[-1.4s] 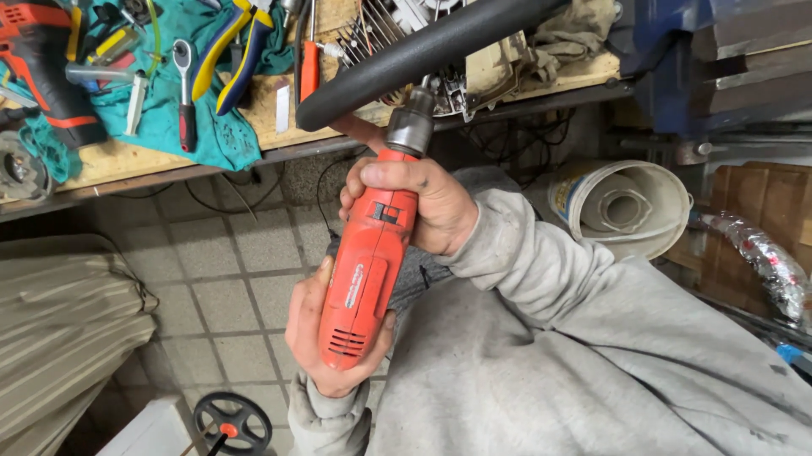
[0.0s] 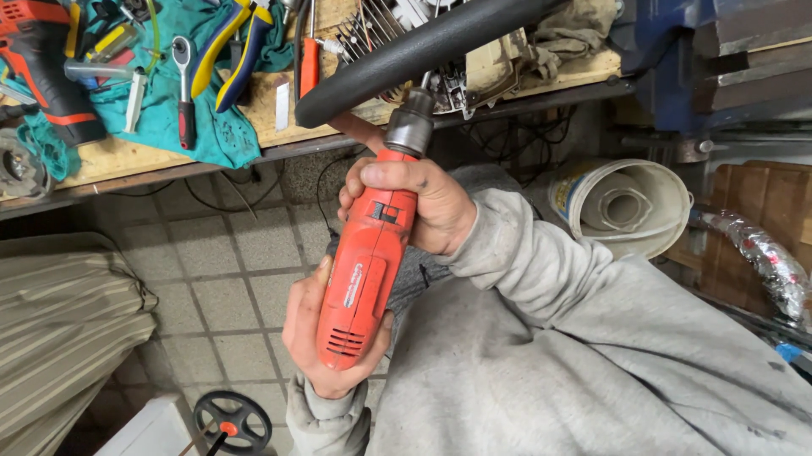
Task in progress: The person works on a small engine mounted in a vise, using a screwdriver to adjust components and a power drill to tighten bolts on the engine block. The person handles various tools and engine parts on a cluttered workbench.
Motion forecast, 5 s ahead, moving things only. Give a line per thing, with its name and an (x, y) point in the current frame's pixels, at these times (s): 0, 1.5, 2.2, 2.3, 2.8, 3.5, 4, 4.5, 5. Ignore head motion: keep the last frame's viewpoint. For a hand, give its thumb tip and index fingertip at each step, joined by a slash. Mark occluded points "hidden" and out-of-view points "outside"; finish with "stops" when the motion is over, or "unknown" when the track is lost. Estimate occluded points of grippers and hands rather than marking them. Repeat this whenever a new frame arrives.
orange corded power drill: (378, 234) (382, 235) (373, 224) (369, 221) (366, 212) (358, 212) stops
left hand: (387, 316)/(326, 263) (385, 315)/(329, 259) (386, 300)/(335, 245) (388, 297)/(337, 239) (381, 289)/(336, 229) (370, 281)/(331, 224) stops
right hand: (372, 179)/(334, 126) (380, 181)/(340, 120) (355, 178)/(344, 161) (344, 175)/(340, 160) (336, 166)/(338, 153) (340, 162)/(343, 155) (341, 162)/(347, 153) (345, 165)/(350, 151) (348, 166)/(354, 151)

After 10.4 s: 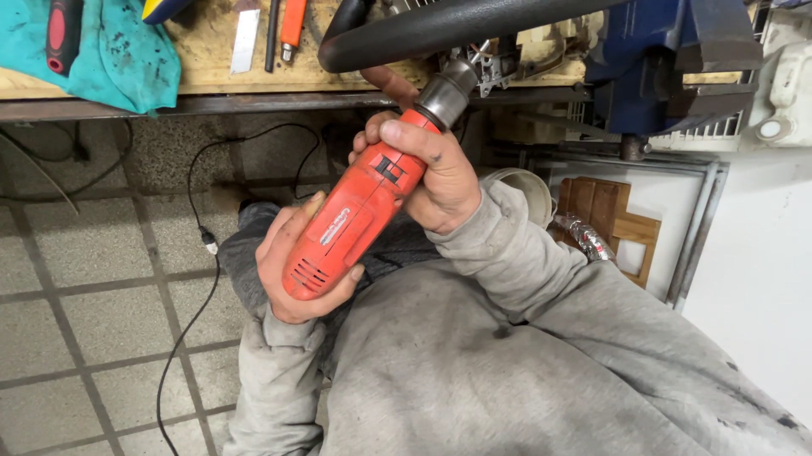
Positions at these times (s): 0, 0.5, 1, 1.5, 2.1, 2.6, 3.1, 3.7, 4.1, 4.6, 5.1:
orange corded power drill: (377, 182) (377, 186) (378, 185) (380, 186) (380, 187) (381, 187) (380, 186) (379, 187) (381, 198) (388, 193) (389, 191)
left hand: (360, 268)/(320, 202) (365, 273)/(319, 205) (376, 270)/(323, 208) (380, 271)/(326, 211) (382, 271)/(328, 212) (381, 271)/(327, 213) (377, 269)/(323, 214) (383, 270)/(327, 213) (386, 279)/(329, 224) (394, 272)/(335, 224) (395, 271)/(336, 223)
right hand: (385, 127)/(381, 118) (382, 128)/(378, 119) (379, 125)/(375, 113) (382, 129)/(371, 85) (383, 130)/(367, 74) (384, 133)/(368, 75) (383, 137)/(355, 71) (380, 132)/(363, 80) (381, 147)/(364, 145) (387, 145)/(377, 146) (389, 144)/(371, 107)

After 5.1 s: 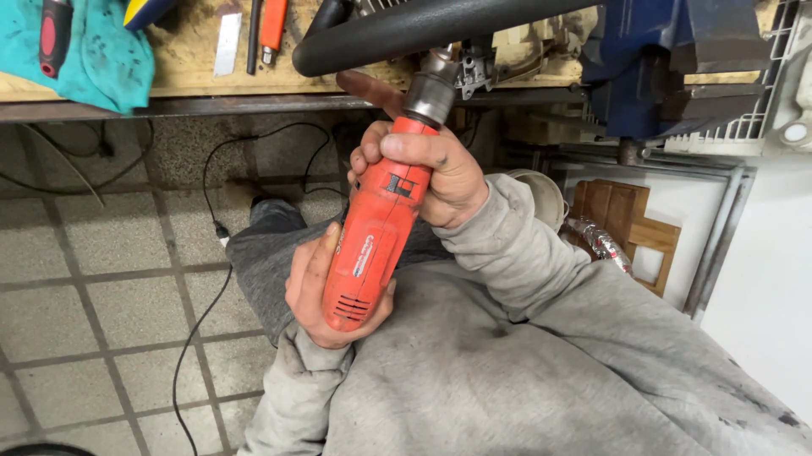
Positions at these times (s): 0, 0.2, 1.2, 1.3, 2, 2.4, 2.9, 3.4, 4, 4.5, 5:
right hand: (389, 151)/(372, 113) (388, 154)/(378, 146) (388, 156)/(377, 152) (389, 158)/(379, 154) (388, 152)/(375, 152) (389, 158)/(386, 151) (381, 161)/(373, 156) (384, 156)/(376, 154) (396, 157)/(358, 97) (399, 156)/(380, 154) (397, 153)/(383, 159)

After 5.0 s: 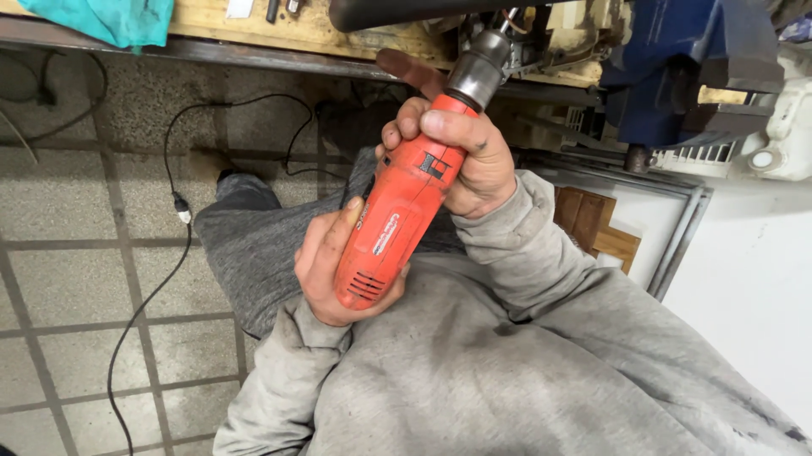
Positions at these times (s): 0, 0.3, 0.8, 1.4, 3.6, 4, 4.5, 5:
orange corded power drill: (417, 176) (419, 175) (418, 182) (421, 178) (349, 246) (355, 229) (359, 235) (351, 233)
small engine with black loop handle: (518, 24) (518, 24) (518, 24) (518, 24) (565, 12) outside outside outside
left hand: (403, 259)/(352, 201) (405, 257)/(351, 200) (404, 258)/(353, 205) (405, 260)/(353, 203) (348, 341)/(296, 269) (350, 321)/(300, 253) (349, 326)/(302, 252) (353, 339)/(296, 257)
right hand: (432, 124)/(415, 129) (433, 123)/(395, 65) (428, 130)/(391, 66) (438, 125)/(422, 125) outside (759, 37)/(706, 39) (680, 71)/(627, 84) (619, 62)/(596, 77)

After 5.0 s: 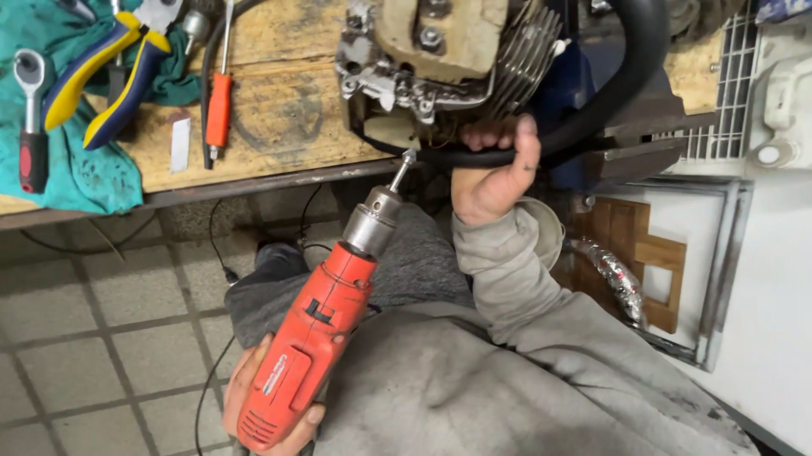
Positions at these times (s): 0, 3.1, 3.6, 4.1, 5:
orange corded power drill: (317, 318) (480, 308) (472, 312) (419, 330) (424, 316)
small engine with black loop handle: (459, 63) (537, 52) stops
right hand: (527, 130)/(510, 146) (561, 410)/(440, 337) (535, 399)/(426, 338) (533, 410)/(436, 339) (534, 402)/(429, 325)

